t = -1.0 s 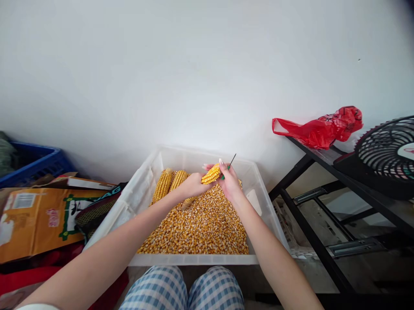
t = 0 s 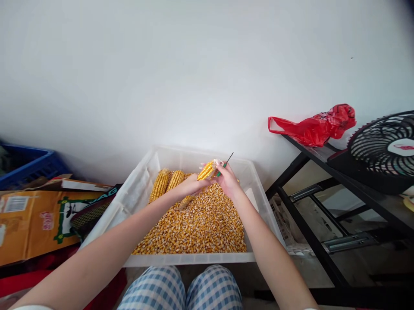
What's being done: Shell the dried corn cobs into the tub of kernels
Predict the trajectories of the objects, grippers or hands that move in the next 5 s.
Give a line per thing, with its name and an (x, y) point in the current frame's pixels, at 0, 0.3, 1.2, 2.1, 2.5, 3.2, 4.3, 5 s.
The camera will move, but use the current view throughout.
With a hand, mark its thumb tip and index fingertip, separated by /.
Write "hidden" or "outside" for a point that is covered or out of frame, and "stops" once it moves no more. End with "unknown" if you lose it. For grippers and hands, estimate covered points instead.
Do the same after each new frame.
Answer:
green-handled screwdriver: (224, 165) (202, 197) stops
left hand: (213, 182)/(205, 187) (207, 181)/(202, 182) (217, 188)/(213, 185) (215, 191)/(208, 189) (213, 191)/(207, 189) (215, 177)/(217, 177) (217, 180)/(217, 185) (216, 176)/(219, 177)
right hand: (218, 163)/(217, 165) (219, 161)/(215, 161) (213, 165)/(213, 160) (208, 172)/(211, 162) (204, 177)/(211, 163) (222, 161)/(216, 167) stops

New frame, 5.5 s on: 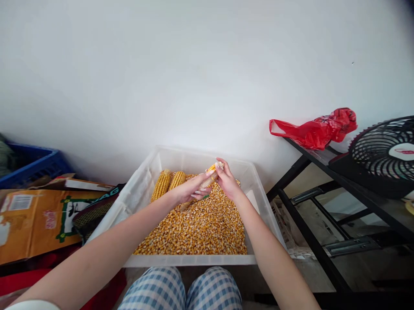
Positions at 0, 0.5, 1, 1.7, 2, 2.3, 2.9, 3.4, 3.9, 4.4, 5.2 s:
left hand: (213, 172)/(213, 184) (215, 176)/(212, 182) (216, 180)/(213, 183) (216, 179)/(211, 184) (216, 180)/(211, 184) (216, 180)/(210, 185) (217, 192)/(213, 187) (213, 174)/(209, 184) (217, 181)/(209, 185) (207, 168)/(205, 187) (215, 192)/(216, 181)
right hand: (218, 167)/(218, 159) (216, 169)/(218, 162) (222, 164)/(218, 164) (217, 169)/(217, 165) (213, 172)/(217, 164) (216, 174)/(217, 162) (213, 179)/(215, 163) (210, 172)/(215, 161) (216, 166)/(211, 161) (214, 172)/(211, 166) (209, 175)/(218, 163)

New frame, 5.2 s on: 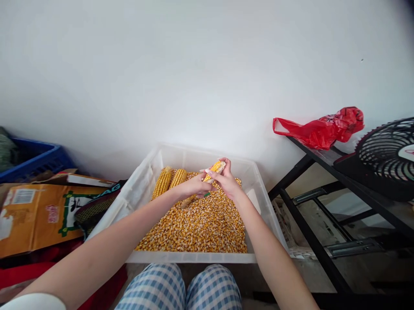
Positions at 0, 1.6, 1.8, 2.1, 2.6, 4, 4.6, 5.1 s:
left hand: (216, 190)/(218, 179) (211, 190)/(215, 179) (211, 193)/(216, 181) (211, 189)/(215, 179) (209, 192)/(215, 180) (207, 194)/(216, 183) (210, 188)/(215, 177) (208, 190)/(213, 181)
right hand: (211, 173)/(220, 161) (219, 164)/(218, 161) (213, 170)/(216, 164) (217, 168)/(217, 160) (217, 168)/(216, 164) (211, 174)/(216, 168) (209, 173)/(218, 159) (210, 179)/(219, 157)

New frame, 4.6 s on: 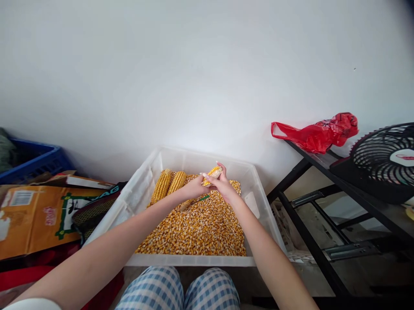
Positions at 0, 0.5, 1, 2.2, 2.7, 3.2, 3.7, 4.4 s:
left hand: (210, 191)/(214, 180) (208, 193)/(213, 184) (209, 195)/(214, 185) (211, 190)/(209, 188) (210, 189)/(206, 187) (207, 190)/(204, 188) (209, 186)/(200, 189) (212, 186)/(200, 188)
right hand: (209, 175)/(217, 162) (210, 182)/(218, 160) (207, 185)/(216, 162) (217, 169)/(212, 164) (221, 165)/(213, 166) (217, 167)/(214, 169) (222, 166)/(212, 166) (221, 165)/(213, 171)

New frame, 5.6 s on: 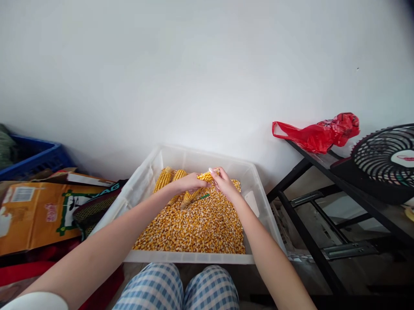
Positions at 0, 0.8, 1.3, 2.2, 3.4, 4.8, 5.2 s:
left hand: (210, 186)/(202, 186) (207, 186)/(205, 187) (213, 190)/(210, 187) (216, 184)/(212, 178) (212, 187)/(212, 186) (209, 183)/(211, 181) (209, 185)/(208, 179)
right hand: (212, 171)/(211, 173) (212, 170)/(214, 173) (214, 169)/(215, 174) (221, 165)/(217, 167) (217, 168)/(216, 173) (217, 168)/(212, 169) (213, 170)/(213, 174)

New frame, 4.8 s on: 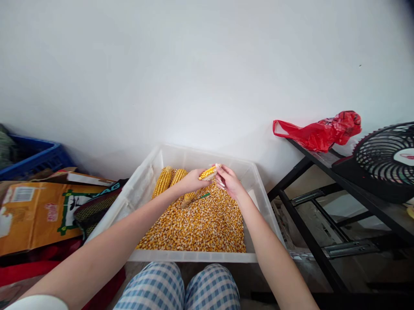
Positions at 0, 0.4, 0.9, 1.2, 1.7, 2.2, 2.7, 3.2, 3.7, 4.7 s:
right hand: (218, 167)/(212, 168) (213, 169)/(214, 173) (219, 164)/(213, 169) (215, 168)/(215, 169) (217, 166)/(213, 163) (213, 171)/(212, 163) (213, 169)/(214, 168) (210, 172)/(212, 167) (211, 170)/(211, 170) (216, 167)/(213, 173)

